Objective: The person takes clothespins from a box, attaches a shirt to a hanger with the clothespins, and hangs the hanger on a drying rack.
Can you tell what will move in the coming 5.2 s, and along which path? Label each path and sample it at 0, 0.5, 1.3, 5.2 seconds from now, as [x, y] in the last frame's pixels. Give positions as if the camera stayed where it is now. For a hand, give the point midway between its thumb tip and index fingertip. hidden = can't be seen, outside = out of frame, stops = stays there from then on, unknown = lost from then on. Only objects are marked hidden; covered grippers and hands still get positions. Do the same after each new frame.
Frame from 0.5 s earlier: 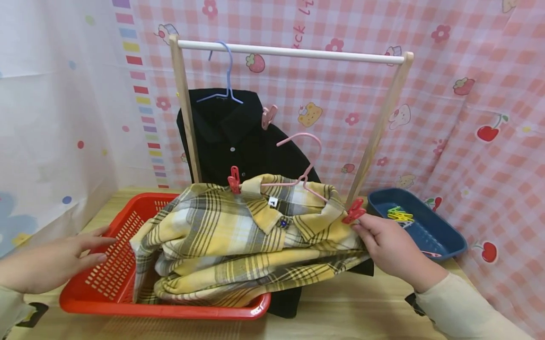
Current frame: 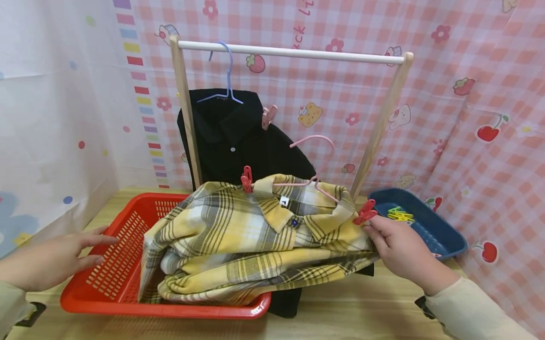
pink hanger: [315, 178] [331, 178] [331, 178] hidden
red clothespin: [247, 179] [261, 175] [263, 176] hidden
red clothespin: [365, 212] [378, 213] [378, 214] hidden
red plastic basket: [172, 261] [168, 259] [126, 263] hidden
left hand: [120, 247] [115, 244] [82, 255] unknown

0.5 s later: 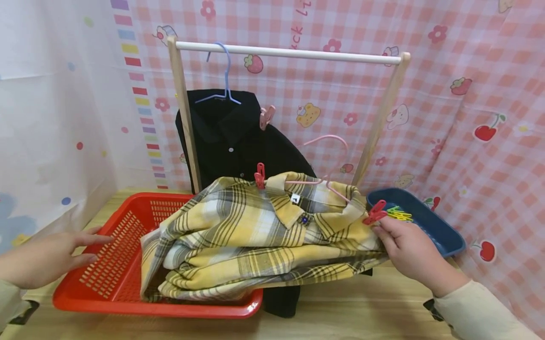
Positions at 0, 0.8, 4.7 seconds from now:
red plastic basket: [165, 259] [122, 264] hidden
left hand: [114, 245] [80, 256] unknown

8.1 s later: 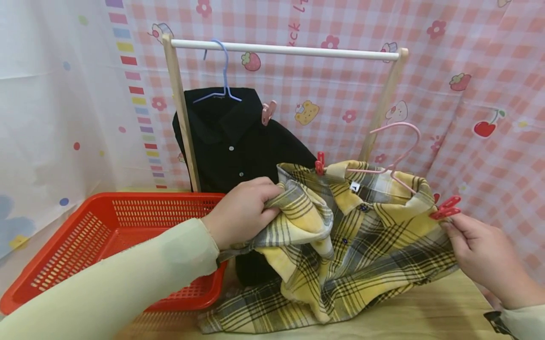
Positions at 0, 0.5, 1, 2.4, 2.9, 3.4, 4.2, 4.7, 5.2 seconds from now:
left hand: [282, 204] [269, 219] [233, 246] [259, 229] [261, 244] [244, 232] [193, 141] [195, 148] [198, 146]

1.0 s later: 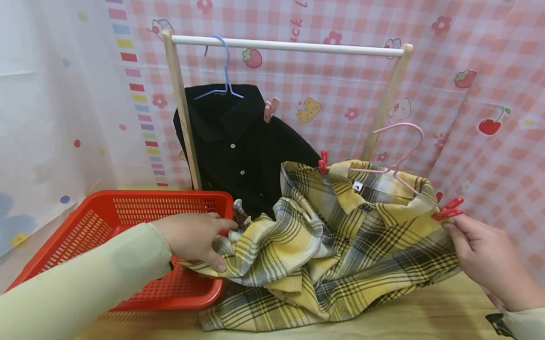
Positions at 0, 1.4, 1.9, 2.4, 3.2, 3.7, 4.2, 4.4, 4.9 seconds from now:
red clothespin: [449, 210] [448, 210] [448, 211] [450, 211] [449, 212] [447, 214] [448, 217] [448, 218] [457, 217]
left hand: [233, 245] [260, 228] [262, 243] [245, 230] [194, 139] [196, 146] [199, 144] stops

